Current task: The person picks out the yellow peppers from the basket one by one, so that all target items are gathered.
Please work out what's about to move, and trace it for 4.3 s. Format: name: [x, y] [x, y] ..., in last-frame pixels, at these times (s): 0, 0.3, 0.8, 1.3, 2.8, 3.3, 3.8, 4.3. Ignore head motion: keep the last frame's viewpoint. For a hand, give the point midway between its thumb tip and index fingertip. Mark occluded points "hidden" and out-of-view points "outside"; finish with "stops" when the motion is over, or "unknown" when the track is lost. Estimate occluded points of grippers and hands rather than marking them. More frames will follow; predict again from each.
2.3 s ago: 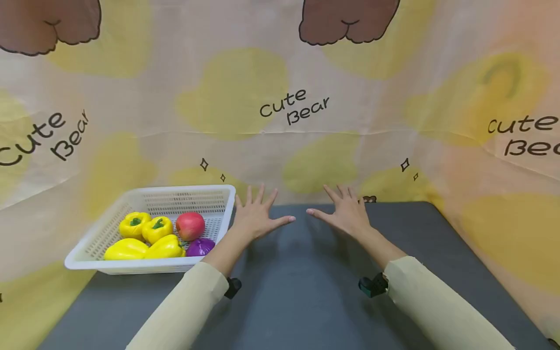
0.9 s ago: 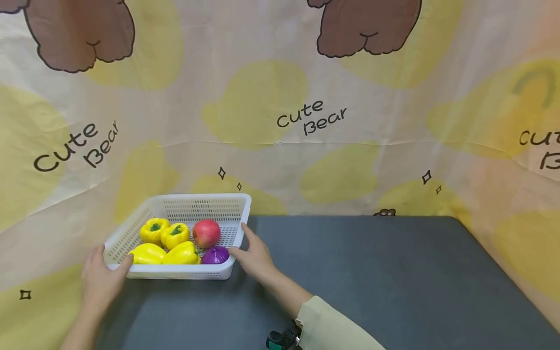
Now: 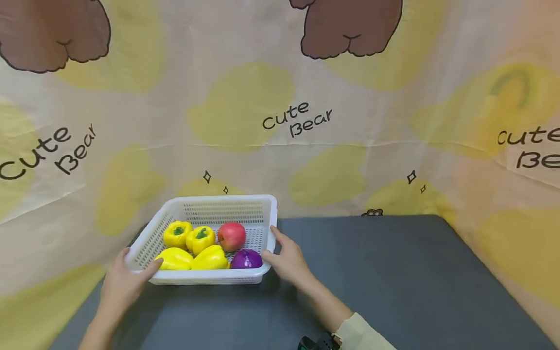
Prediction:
white plastic basket: [207, 240] [229, 236] [263, 231] [290, 231] [334, 231] stops
yellow bell pepper: [210, 260] [232, 255] [265, 250] [292, 249] [336, 248] stops
yellow bell pepper: [174, 261] [197, 256] [231, 250] [257, 249] [300, 249] stops
left hand: [138, 254] [163, 246] [202, 237] [229, 230] [268, 226] stops
right hand: [265, 239] [287, 236] [324, 231] [350, 232] [392, 219] [392, 219] [393, 219] [391, 211]

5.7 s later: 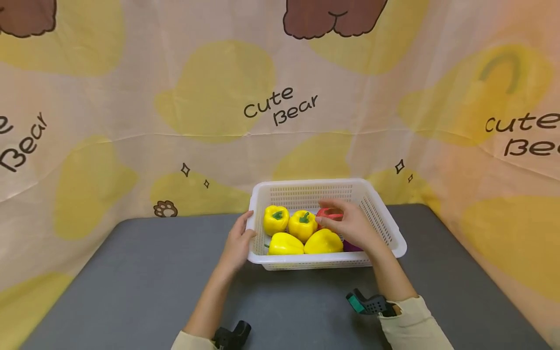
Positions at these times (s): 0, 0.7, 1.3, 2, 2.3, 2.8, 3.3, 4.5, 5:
yellow bell pepper: [324, 243] [324, 243] [322, 243] [321, 243] [320, 243] [318, 240] [322, 229] [377, 191] [407, 176]
left hand: [250, 222] [245, 235] stops
right hand: [314, 212] [321, 229] [318, 238] [318, 242] [317, 242] [315, 237] [319, 221] [379, 182] [412, 169]

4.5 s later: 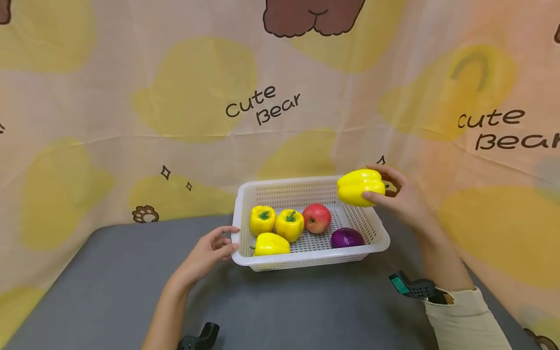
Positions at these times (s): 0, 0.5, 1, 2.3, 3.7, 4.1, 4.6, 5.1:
yellow bell pepper: [361, 188] [389, 172] [397, 172] [388, 204] [382, 204] stops
right hand: [363, 179] [393, 166] [403, 162] [384, 196] [374, 199] [371, 201] [373, 200] [377, 196]

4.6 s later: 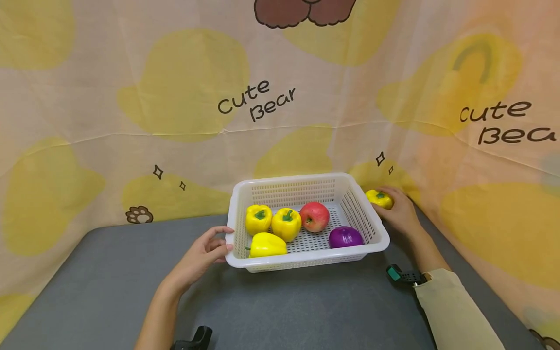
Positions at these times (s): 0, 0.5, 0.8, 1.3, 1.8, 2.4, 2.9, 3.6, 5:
right hand: [372, 198] [376, 194] [377, 195] [377, 193] [378, 191] [385, 178] [371, 171] [336, 171] [270, 197]

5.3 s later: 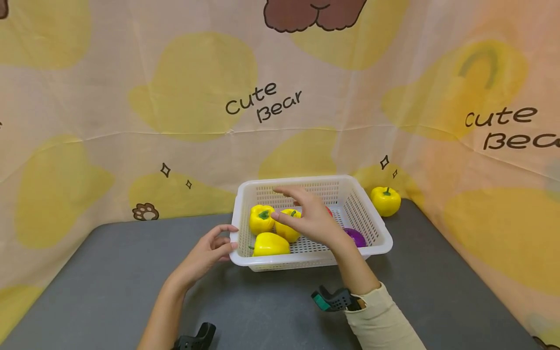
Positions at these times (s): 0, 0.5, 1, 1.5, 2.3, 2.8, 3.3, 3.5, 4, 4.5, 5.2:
yellow bell pepper: [271, 246] [271, 246] [271, 246] [267, 245] [266, 245] [263, 242] [262, 242] [261, 240] [266, 227] [319, 207] [376, 190]
right hand: [269, 203] [257, 217] [252, 233] [253, 242] [256, 244] [254, 232] [251, 229] [251, 229] [260, 214] [319, 196] [379, 182]

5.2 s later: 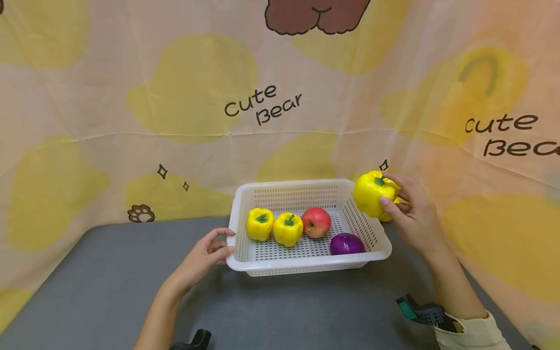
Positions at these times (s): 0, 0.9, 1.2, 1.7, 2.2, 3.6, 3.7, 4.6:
yellow bell pepper: [375, 194] [409, 188] [413, 193] [415, 200] [416, 207] [416, 214] stops
right hand: [380, 187] [412, 181] [416, 185] [418, 191] [418, 198] [420, 207] stops

